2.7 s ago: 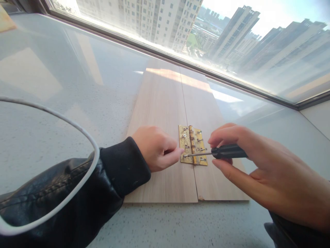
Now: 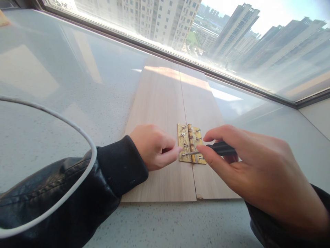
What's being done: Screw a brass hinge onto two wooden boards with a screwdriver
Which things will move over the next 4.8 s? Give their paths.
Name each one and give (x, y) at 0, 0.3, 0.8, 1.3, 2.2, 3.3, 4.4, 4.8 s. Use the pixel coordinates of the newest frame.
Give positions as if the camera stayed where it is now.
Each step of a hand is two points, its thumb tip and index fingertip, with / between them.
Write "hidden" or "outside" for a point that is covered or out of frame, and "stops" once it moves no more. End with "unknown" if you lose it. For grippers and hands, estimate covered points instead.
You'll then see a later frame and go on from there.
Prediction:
right hand: (206, 151)/(208, 144) (214, 158)/(207, 148) (207, 156)/(205, 136) (203, 148)/(211, 144) (211, 155)/(206, 138) (201, 146)/(217, 152) (204, 151)/(206, 143) (209, 161)/(213, 156)

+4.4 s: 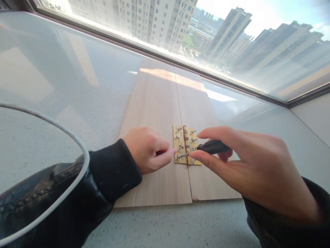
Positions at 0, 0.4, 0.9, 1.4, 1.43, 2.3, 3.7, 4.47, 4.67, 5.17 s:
black-handled screwdriver: (205, 149) (207, 155) (203, 157) (206, 153) (207, 152) (205, 153) (209, 151) (247, 150) (244, 153) (260, 154)
two wooden boards joined by a brass hinge: (176, 135) (176, 135) (176, 135) (176, 135) (176, 135) (176, 135) (176, 135) (176, 135) (176, 135) (196, 134)
left hand: (173, 150)/(152, 157) (173, 151)/(151, 156) (173, 150)/(152, 156) (173, 150)/(151, 155) (173, 150)/(151, 154) (173, 151)/(152, 158) (173, 150)/(153, 158) (138, 143)/(130, 117) (138, 142)/(133, 118) (160, 141)/(159, 121)
right hand: (197, 153)/(200, 144) (202, 162)/(207, 157) (203, 163)/(192, 151) (201, 157)/(207, 156) (200, 155)/(208, 155) (196, 153)/(202, 148) (197, 150)/(216, 161) (248, 155)/(247, 147) (242, 156)/(244, 148) (259, 156)/(253, 151)

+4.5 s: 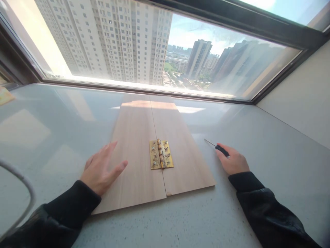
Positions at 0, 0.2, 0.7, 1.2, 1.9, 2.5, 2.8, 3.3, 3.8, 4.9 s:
black-handled screwdriver: (218, 148) (215, 151) (231, 149) (230, 148) (229, 146) (207, 144) (205, 143) (202, 144) (197, 146) (270, 173)
two wooden boards joined by a brass hinge: (157, 146) (157, 146) (171, 143) (179, 143) stops
left hand: (123, 160)/(116, 142) (124, 160)/(119, 142) (142, 155)/(140, 140) (153, 155)/(150, 141) (154, 155)/(151, 141) (154, 155)/(151, 141) (155, 155)/(150, 141) (155, 154)/(151, 141) (155, 155)/(150, 141) (159, 147)/(162, 125)
right hand: (219, 151)/(218, 145) (212, 153)/(215, 147) (229, 150)/(225, 147) unknown

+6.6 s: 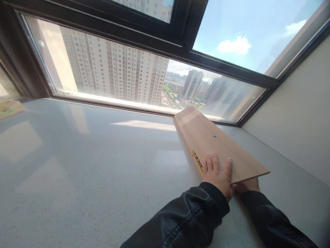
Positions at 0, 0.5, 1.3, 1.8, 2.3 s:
left hand: (234, 190)/(228, 159) (235, 198)/(221, 167) (152, 187)/(142, 196) (152, 183)/(140, 193) (150, 180)/(137, 191)

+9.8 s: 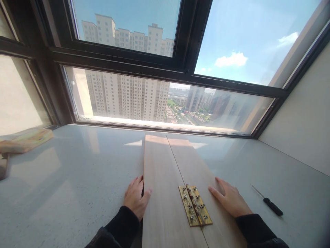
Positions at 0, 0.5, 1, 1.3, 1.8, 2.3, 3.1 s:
black-handled screwdriver: (268, 202) (268, 202) (268, 202) (254, 188) (226, 181) (224, 187) (215, 189)
two wooden boards joined by a brass hinge: (187, 193) (185, 195) (185, 195) (185, 195) (185, 195) (184, 195) (173, 196)
left hand: (148, 188)/(147, 179) (143, 189)/(141, 178) (145, 185)/(144, 184) (145, 183)/(145, 191) (148, 185)/(147, 191) (151, 192)/(150, 180) (146, 187)/(142, 178)
right hand: (211, 186)/(216, 177) (208, 192)/(209, 182) (253, 188)/(262, 185) (258, 191)/(264, 191) (225, 181)/(225, 181) (217, 185)/(214, 183) (205, 188)/(204, 182)

